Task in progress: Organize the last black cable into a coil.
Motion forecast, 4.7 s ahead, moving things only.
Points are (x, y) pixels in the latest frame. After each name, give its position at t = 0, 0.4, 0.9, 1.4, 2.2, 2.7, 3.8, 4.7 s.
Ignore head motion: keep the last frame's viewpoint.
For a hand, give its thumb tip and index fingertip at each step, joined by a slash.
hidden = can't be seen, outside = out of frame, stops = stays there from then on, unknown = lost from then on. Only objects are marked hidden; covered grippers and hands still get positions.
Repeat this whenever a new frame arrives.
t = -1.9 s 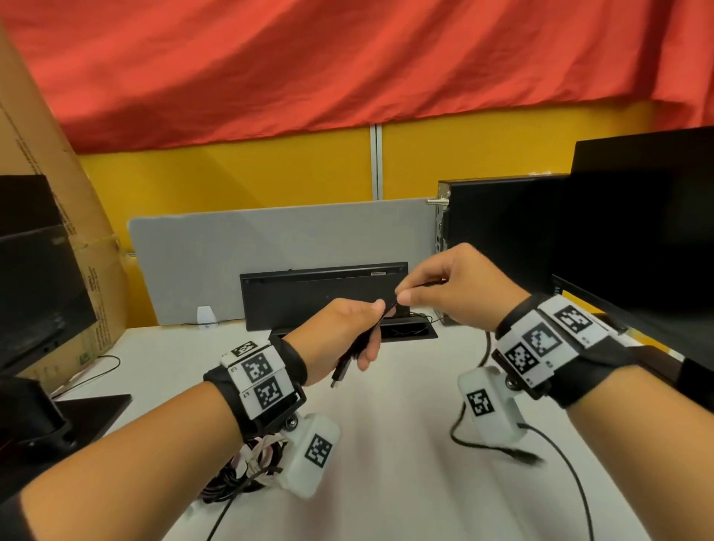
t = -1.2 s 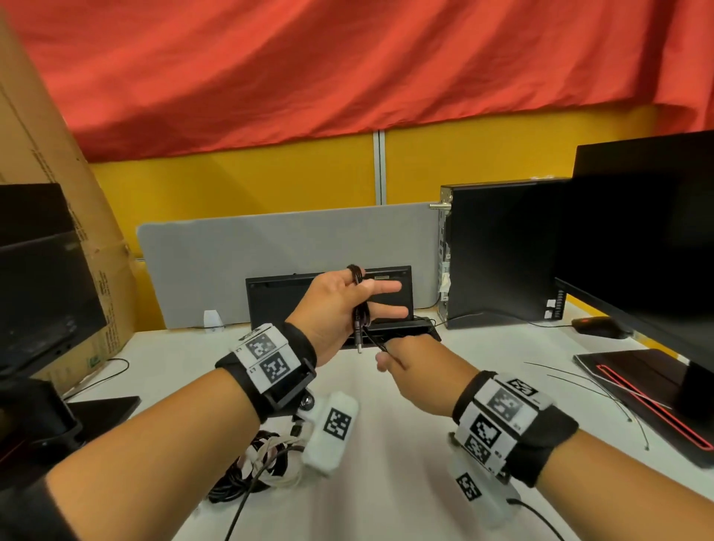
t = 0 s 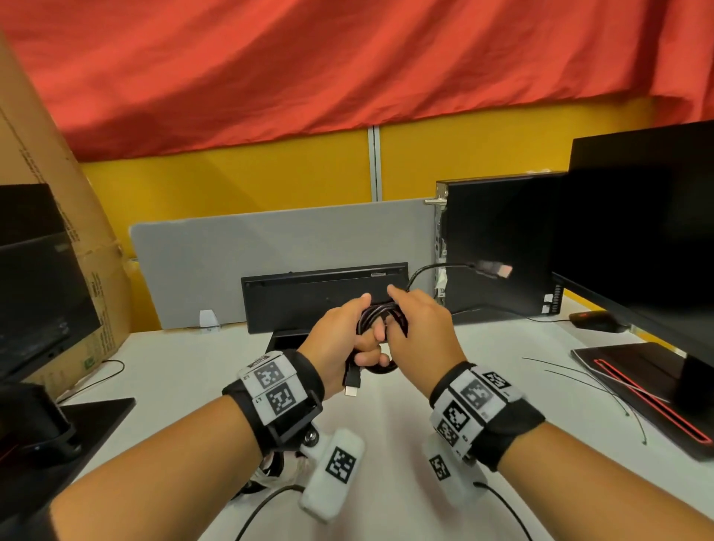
black HDMI cable: (382, 329) (374, 331) (367, 351) (371, 327) (363, 329) (368, 313) (359, 303) (347, 300)
left hand: (369, 295)/(384, 334) (363, 292)/(370, 312) (359, 308)/(359, 326) (357, 296)/(358, 321) (349, 296)/(344, 321) (340, 283)/(348, 304) (336, 283)/(343, 302) (328, 281)/(334, 293)
right hand: (391, 316)/(386, 285) (383, 312)/(383, 317) (365, 315)/(360, 317) (355, 280)/(354, 305) (386, 293)/(377, 293) (366, 297)/(360, 292) (356, 315)/(342, 302) (360, 291)/(356, 306)

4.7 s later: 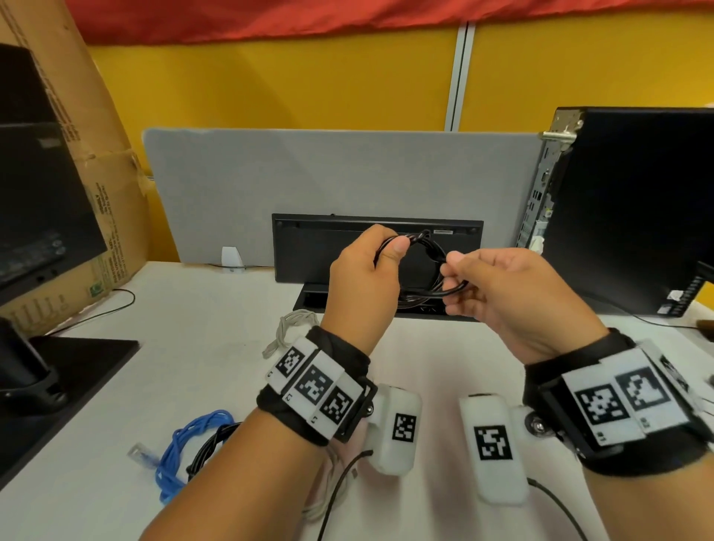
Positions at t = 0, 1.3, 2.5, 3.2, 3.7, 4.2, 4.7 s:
black HDMI cable: (424, 265) (433, 309) (434, 279) (438, 274) (452, 283) (438, 274) (429, 285)
left hand: (399, 233)/(405, 253) (430, 253)/(441, 266) (403, 236)/(418, 257) (414, 258)/(432, 233) (429, 267)/(444, 254) (415, 263)/(427, 250) (396, 264)/(434, 248)
right hand: (446, 254)/(438, 277) (444, 261)/(439, 285) (430, 259)/(428, 263) (452, 256)/(428, 237) (429, 272)/(442, 245) (445, 252)/(443, 273) (429, 289)/(418, 285)

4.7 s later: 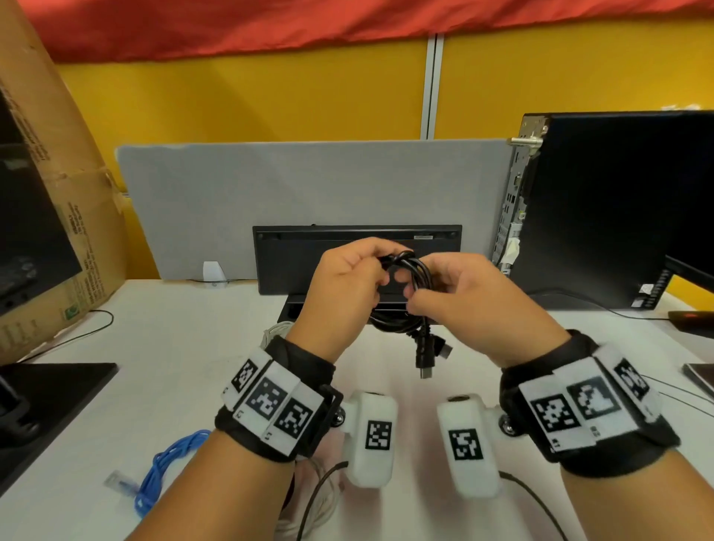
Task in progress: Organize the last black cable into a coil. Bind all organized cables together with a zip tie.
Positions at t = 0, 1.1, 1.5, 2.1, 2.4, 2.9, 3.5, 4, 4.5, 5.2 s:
black HDMI cable: (406, 292) (400, 286) (411, 313) (400, 279) (413, 278) (405, 331) (434, 334) (430, 334) (408, 324) (372, 305)
black zip tie: hidden hidden hidden hidden hidden hidden (686, 404) (657, 371) (621, 330) (427, 301)
left hand: (373, 273)/(409, 256) (379, 248)/(393, 258) (396, 259)/(409, 289) (381, 261)/(391, 241) (395, 267)/(410, 245) (421, 286)/(429, 267) (439, 289)/(457, 277) (438, 288)/(454, 278) (417, 283)/(427, 267) (374, 251)/(379, 263)
right hand: (405, 297)/(394, 293) (400, 302)/(409, 289) (454, 271)/(429, 272) (426, 277)/(415, 272) (435, 273)/(426, 268) (501, 307)/(498, 311) (709, 402)/outside (697, 391)/(698, 388) (559, 265)/(561, 277) (413, 281)/(403, 282)

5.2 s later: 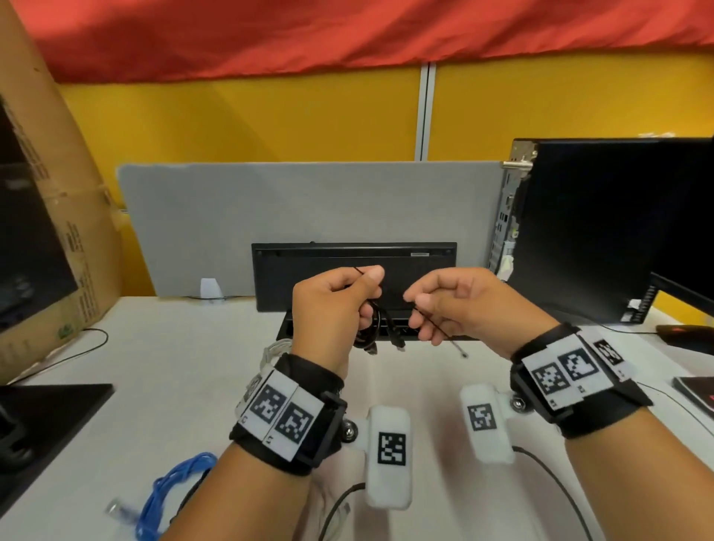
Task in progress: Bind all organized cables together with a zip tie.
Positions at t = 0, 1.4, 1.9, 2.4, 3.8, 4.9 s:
black HDMI cable: (376, 323) (386, 308) (387, 325) (409, 361) (404, 362) (438, 475)
black zip tie: (430, 319) (465, 259) (432, 288) (427, 302) (406, 305) (403, 387)
left hand: (378, 271)/(383, 283) (396, 294)/(374, 255) (389, 315)/(369, 263) (389, 320)/(379, 280) (402, 285)/(405, 286) outside/(310, 528)
right hand: (416, 300)/(405, 301) (438, 290)/(432, 292) (418, 299)/(405, 304) (424, 287)/(416, 291) (403, 306)/(396, 308) (407, 392)/(410, 418)

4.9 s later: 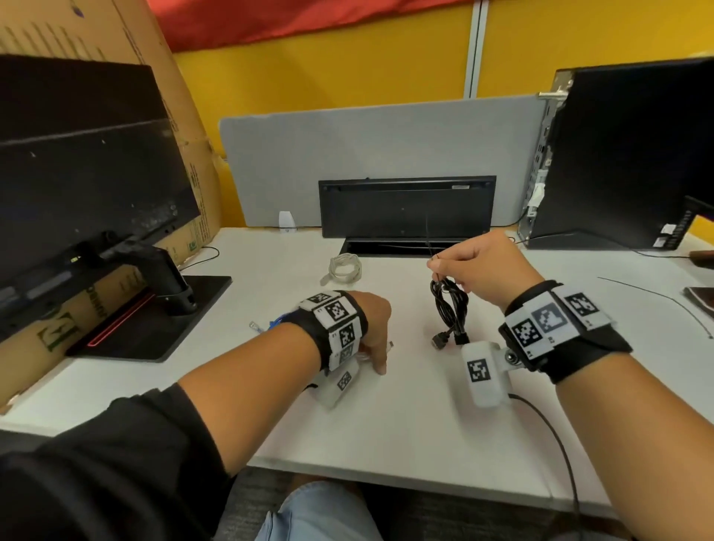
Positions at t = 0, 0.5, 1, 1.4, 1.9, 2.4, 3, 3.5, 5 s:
black HDMI cable: (450, 307) (459, 308) (467, 313) (455, 311) (455, 315) (447, 316) (452, 315) (439, 307) (437, 318)
black zip tie: (431, 257) (440, 255) (427, 256) (432, 263) (441, 268) (417, 256) (423, 274) (448, 278) (408, 255)
coiled white cable: hidden (383, 246) (403, 249) (412, 257) (431, 266) (438, 275) (436, 286) (426, 295) (419, 311)
left hand: (386, 369)/(368, 343) (397, 230)/(398, 245) (410, 225)/(419, 239) (410, 255)/(427, 248) (432, 266)/(444, 259) (420, 253)/(427, 263) (420, 255)/(432, 261) (418, 249)/(426, 250) (363, 348)/(345, 338)
right hand: (432, 258)/(434, 273) (442, 260)/(443, 276) (446, 260)/(444, 279) (440, 262)/(434, 277) (441, 265)/(427, 273) (450, 268)/(442, 280) (454, 263)/(439, 268) (455, 247)/(450, 238) (414, 259)/(409, 272)

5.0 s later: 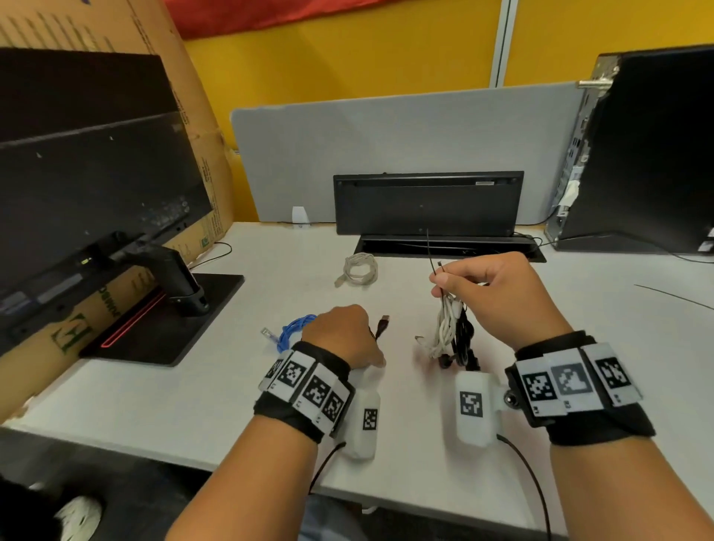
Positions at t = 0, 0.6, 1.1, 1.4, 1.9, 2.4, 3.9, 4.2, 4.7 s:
black HDMI cable: (464, 336) (466, 337) (485, 347) (487, 350) (483, 348) (471, 349) (463, 344) (466, 343) (457, 354)
black zip tie: (433, 265) (435, 260) (437, 278) (456, 283) (456, 265) hidden (449, 264) (453, 263) (441, 274)
coiled white cable: (445, 329) (446, 325) (462, 336) (466, 344) (461, 343) (450, 347) (438, 331) (441, 337) (439, 349)
coiled black cable: (377, 330) (367, 278) (425, 271) (446, 285) (447, 288) (444, 287) (445, 312) (442, 316) (432, 328)
left hand: (380, 360)/(362, 348) (371, 281)/(372, 303) (429, 249)/(441, 258) (426, 280)/(469, 272) (436, 275)/(449, 273) (426, 273)/(441, 278) (444, 255)/(452, 255) (452, 252)/(458, 261) (360, 346)/(330, 332)
right hand: (439, 270)/(434, 285) (443, 270)/(437, 284) (448, 280)/(443, 299) (451, 285)/(436, 298) (451, 279)/(436, 293) (458, 275)/(447, 285) (449, 273)/(446, 270) (450, 271)/(443, 277) (439, 281)/(436, 283)

